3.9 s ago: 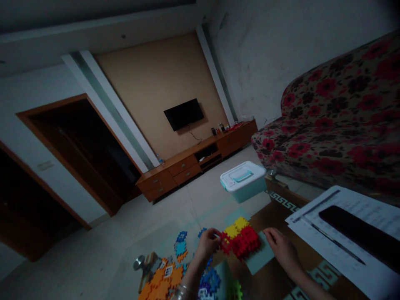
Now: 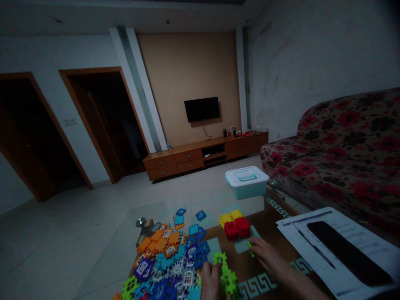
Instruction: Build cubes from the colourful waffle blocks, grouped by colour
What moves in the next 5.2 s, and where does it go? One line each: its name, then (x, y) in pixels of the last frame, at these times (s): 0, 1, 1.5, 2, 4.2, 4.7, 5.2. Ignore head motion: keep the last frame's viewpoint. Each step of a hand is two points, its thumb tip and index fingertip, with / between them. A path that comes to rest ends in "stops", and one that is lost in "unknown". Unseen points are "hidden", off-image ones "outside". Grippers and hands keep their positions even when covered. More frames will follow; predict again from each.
green waffle block: hidden (221, 266) (220, 272) (244, 255) (244, 255) (244, 255) hidden
right hand: (263, 261)/(248, 252) (230, 269)/(216, 263) (228, 274)/(216, 267) (253, 240)/(248, 235) (253, 240)/(252, 241) (258, 236)/(255, 236) (259, 237)/(257, 241)

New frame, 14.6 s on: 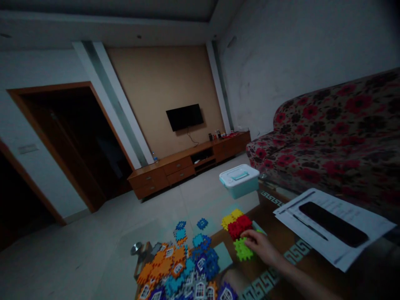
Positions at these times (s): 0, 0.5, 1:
right hand: (245, 244)/(238, 240) (259, 228)/(254, 228) (272, 239)/(261, 232)

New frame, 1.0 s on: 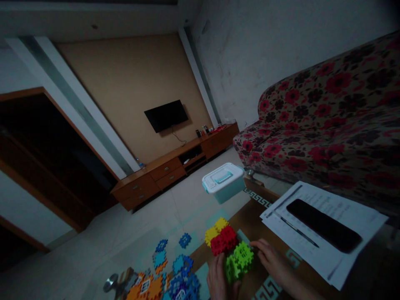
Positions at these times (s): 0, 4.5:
left hand: (231, 286)/(224, 257) outside
right hand: (260, 257)/(248, 248) outside

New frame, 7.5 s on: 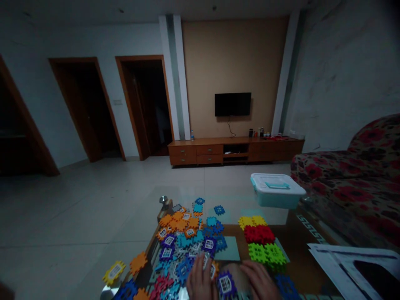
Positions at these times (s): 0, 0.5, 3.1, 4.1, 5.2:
left hand: (197, 280)/(202, 259) (181, 278)/(184, 263) (178, 258)/(187, 247) (195, 253)/(200, 241) (214, 249)/(216, 231)
right hand: (247, 282)/(232, 263) (228, 262)/(218, 243) (207, 236)/(204, 237) (221, 239)/(219, 226) (293, 272)/(289, 266)

